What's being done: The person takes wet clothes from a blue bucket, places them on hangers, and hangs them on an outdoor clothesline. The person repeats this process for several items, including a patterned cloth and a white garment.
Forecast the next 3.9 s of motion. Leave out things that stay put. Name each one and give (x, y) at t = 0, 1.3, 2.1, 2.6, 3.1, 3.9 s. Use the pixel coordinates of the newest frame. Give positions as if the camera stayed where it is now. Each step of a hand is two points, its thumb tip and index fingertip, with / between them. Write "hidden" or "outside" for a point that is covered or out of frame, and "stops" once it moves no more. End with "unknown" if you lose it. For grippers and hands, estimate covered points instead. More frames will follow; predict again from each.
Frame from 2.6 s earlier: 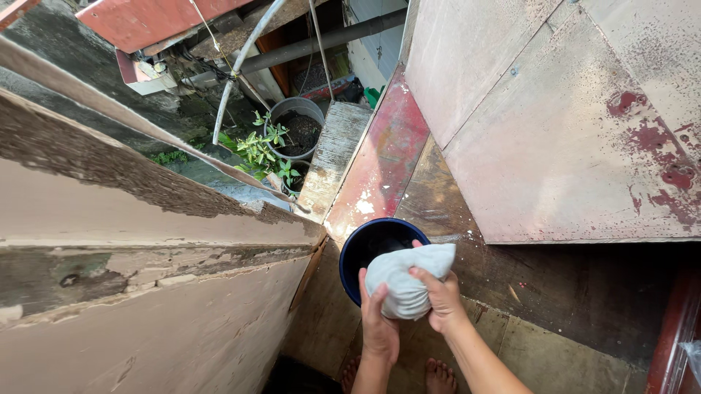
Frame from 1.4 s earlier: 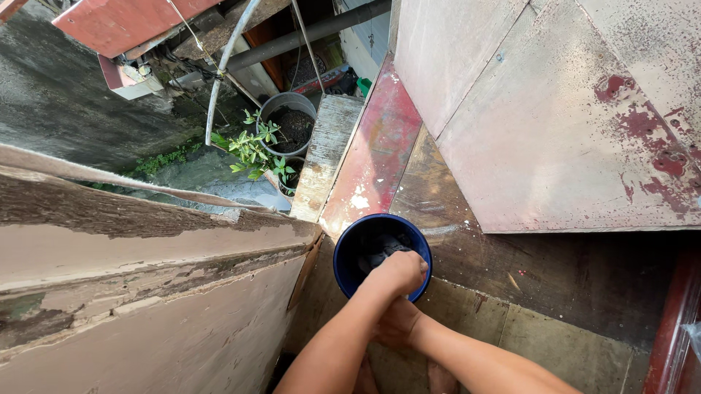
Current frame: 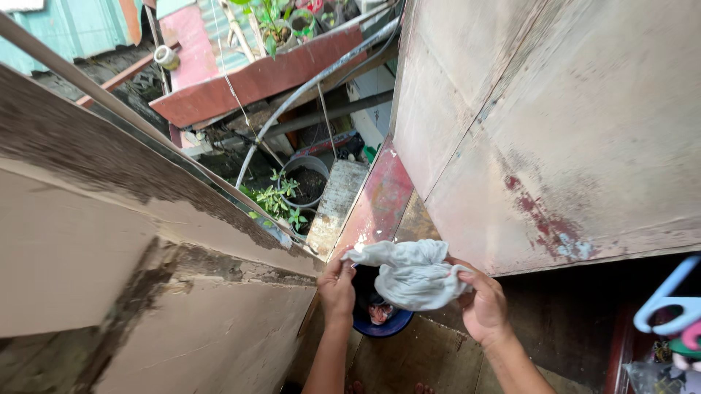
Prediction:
white garment: (414, 274) outside outside (580, 264) (587, 198) outside
left hand: (351, 260)/(353, 250) (425, 220)/(409, 197) (540, 287)/(496, 174) outside/(525, 7) unknown

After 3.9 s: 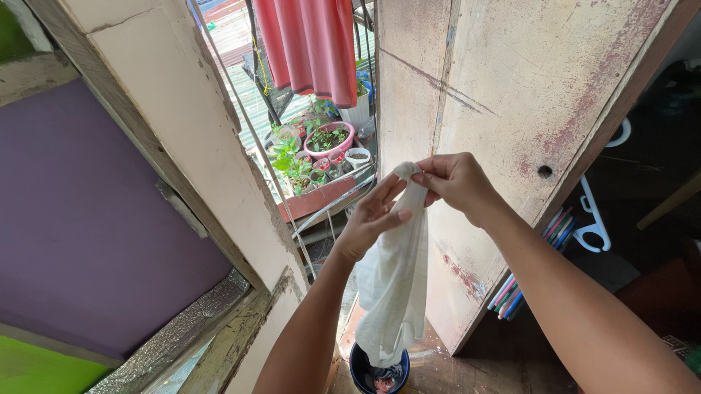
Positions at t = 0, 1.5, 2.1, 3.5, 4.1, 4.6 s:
white garment: (394, 268) (393, 266) (420, 259) (448, 252) (437, 273) (396, 276)
black plastic hanger: hidden hidden hidden (551, 284) (565, 295) (514, 238)
left hand: (401, 206)/(401, 171) (323, 217)/(316, 222) (416, 249)/(416, 223) (444, 222)/(442, 216) (433, 226)/(433, 221) (401, 220)/(396, 203)
right hand: (415, 175)/(409, 175) (503, 212)/(503, 213) (432, 245)/(418, 217) (564, 259)/(560, 261) (532, 261)/(530, 263) (477, 218)/(466, 223)

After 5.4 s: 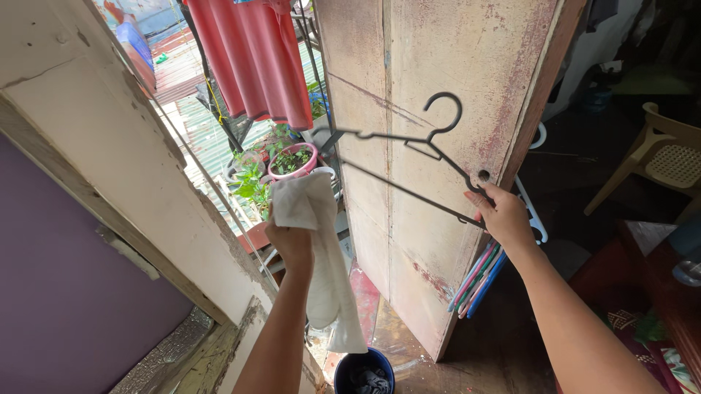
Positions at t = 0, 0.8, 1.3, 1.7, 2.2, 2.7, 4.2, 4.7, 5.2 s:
white garment: (322, 257) (360, 244) (355, 259) (351, 240) (360, 296) (368, 262) (380, 271) (361, 239) (407, 248)
black plastic hanger: (414, 164) (330, 153) (314, 163) (306, 206) (344, 190) (337, 183) (390, 149) (356, 166) (368, 159)
left hand: (296, 203)/(294, 194) (378, 234)/(362, 202) (357, 213)/(365, 193) (342, 160)/(320, 136) (399, 248)/(402, 229) (350, 173)/(349, 173) (368, 232)/(362, 239) (416, 250)/(411, 240) (377, 232)/(362, 220)
right hand: (466, 195)/(471, 197) (404, 197)/(400, 188) (404, 186)/(401, 189) (387, 235)/(388, 234) (418, 208)/(421, 214) (407, 224)/(402, 229) (439, 179)/(438, 192) (409, 198)/(407, 206) (434, 188)/(427, 198)

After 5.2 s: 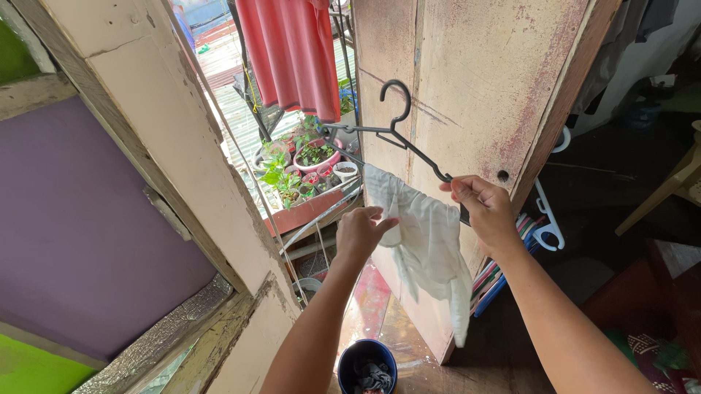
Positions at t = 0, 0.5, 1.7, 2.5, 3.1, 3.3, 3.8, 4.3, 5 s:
white garment: (422, 239) (390, 250) (408, 263) (407, 250) (404, 242) (401, 254) (401, 246) stops
black plastic hanger: (392, 149) (405, 154) (418, 154) (393, 152) (404, 146) (413, 145) (397, 157) (414, 145) (366, 154)
left hand: (395, 222)/(381, 210) (327, 150)/(327, 169) (306, 182)/(296, 179) (367, 195)/(362, 187) (348, 179)/(342, 174) (328, 186)/(316, 167) (324, 163)/(320, 183) (328, 181)/(322, 179) (431, 223)/(436, 201)
right hand: (455, 183)/(447, 192) (483, 181)/(476, 196) (502, 172)/(503, 186) (459, 179)/(460, 192) (476, 175)/(477, 186) (486, 173)/(486, 185) (474, 182)/(476, 197) (493, 174)/(495, 189) (436, 177)/(442, 190)

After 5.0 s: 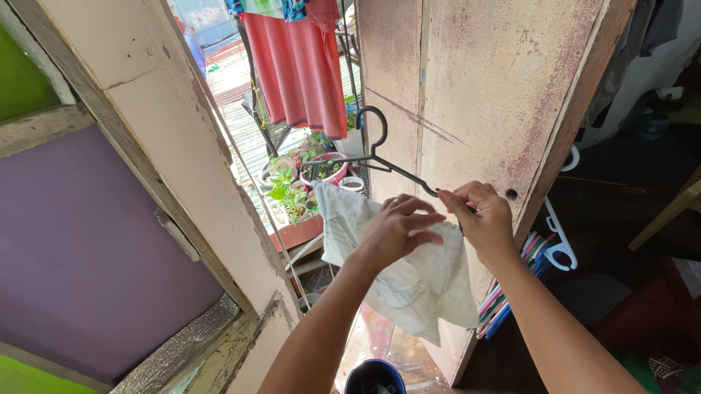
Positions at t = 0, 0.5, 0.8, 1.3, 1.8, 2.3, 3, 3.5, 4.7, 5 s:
white garment: (405, 263) (383, 255) (373, 260) (382, 224) (407, 248) (401, 240) (402, 235) (407, 236) (414, 215) (411, 235)
black plastic hanger: (372, 173) (353, 173) (362, 174) (377, 152) (390, 153) (408, 148) (404, 137) (383, 134) (416, 116) (399, 131)
left hand: (438, 242)/(443, 220) (416, 177)/(412, 179) (413, 181)/(396, 183) (399, 200)/(393, 204) (359, 192)/(367, 186) (313, 178)/(315, 175) (324, 202)/(300, 177) (427, 186)/(424, 179) (368, 221)/(350, 235) (371, 198)/(354, 193)
right hand: (442, 196)/(449, 209) (420, 214)/(427, 214) (427, 203)/(434, 216) (434, 183)/(435, 199) (456, 178)/(456, 193) (494, 179)/(497, 186) (481, 162)/(487, 172) (457, 157)/(462, 171) (487, 153)/(485, 156) (472, 168)/(469, 172)

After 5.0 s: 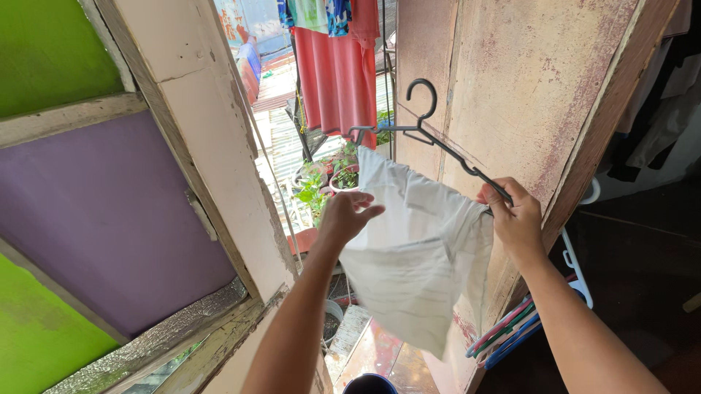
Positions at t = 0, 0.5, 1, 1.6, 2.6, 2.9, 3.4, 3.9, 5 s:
white garment: (416, 246) (413, 245) (422, 254) (415, 236) (414, 224) (423, 240) (418, 237) (381, 208) (335, 73)
black plastic hanger: (417, 144) (414, 159) (419, 150) (449, 128) (419, 120) (410, 134) (389, 136) (358, 98) outside
left hand: (383, 206)/(369, 199) (353, 157)/(358, 160) (335, 180)/(329, 178) (333, 167)/(330, 165) (415, 247)/(406, 240) (401, 230)/(393, 206) (432, 142)/(434, 142) (394, 97)/(397, 98) (304, 6)/outside
right hand: (485, 188)/(483, 192) (481, 203)/(475, 206) (506, 194)/(497, 195) (538, 178)/(532, 182) (472, 153)/(470, 165) (467, 159)/(467, 172) (446, 169)/(448, 176) (416, 146)/(411, 141) outside

